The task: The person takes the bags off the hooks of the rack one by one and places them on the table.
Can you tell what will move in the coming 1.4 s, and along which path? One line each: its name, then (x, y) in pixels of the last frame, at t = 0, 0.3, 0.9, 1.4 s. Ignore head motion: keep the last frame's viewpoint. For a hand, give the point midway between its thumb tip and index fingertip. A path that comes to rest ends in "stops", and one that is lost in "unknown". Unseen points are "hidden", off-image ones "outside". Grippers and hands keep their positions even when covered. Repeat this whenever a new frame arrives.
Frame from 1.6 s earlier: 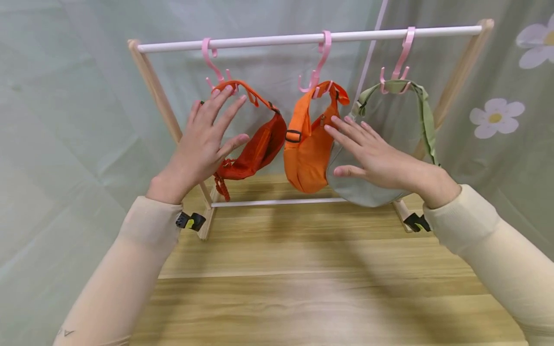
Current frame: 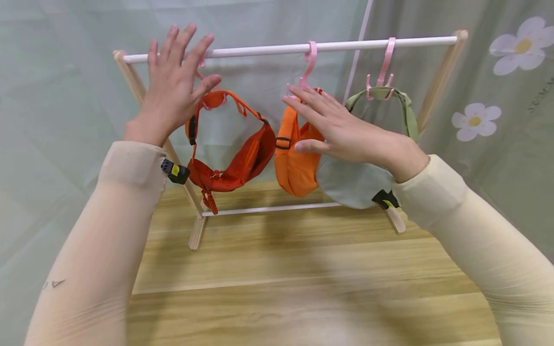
right hand: (279, 122) (264, 113) (232, 100) (221, 98)

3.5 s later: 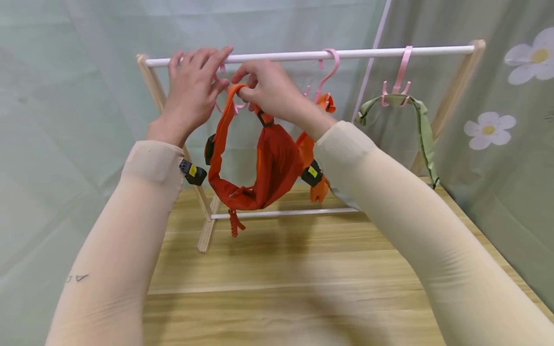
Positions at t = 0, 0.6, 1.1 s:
left hand: (220, 62) (196, 84) (214, 164)

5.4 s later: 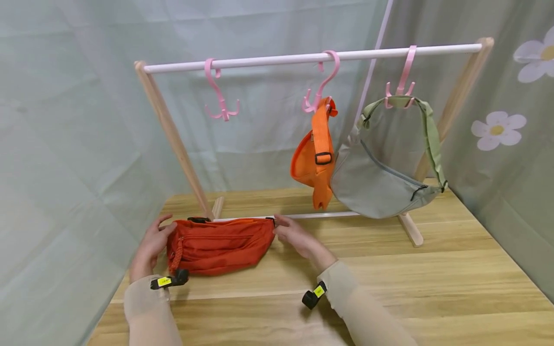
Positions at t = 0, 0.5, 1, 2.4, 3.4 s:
left hand: (162, 218) (161, 204) (175, 192) (219, 185) (257, 151)
right hand: (264, 225) (255, 224) (249, 220) (321, 174) (345, 68)

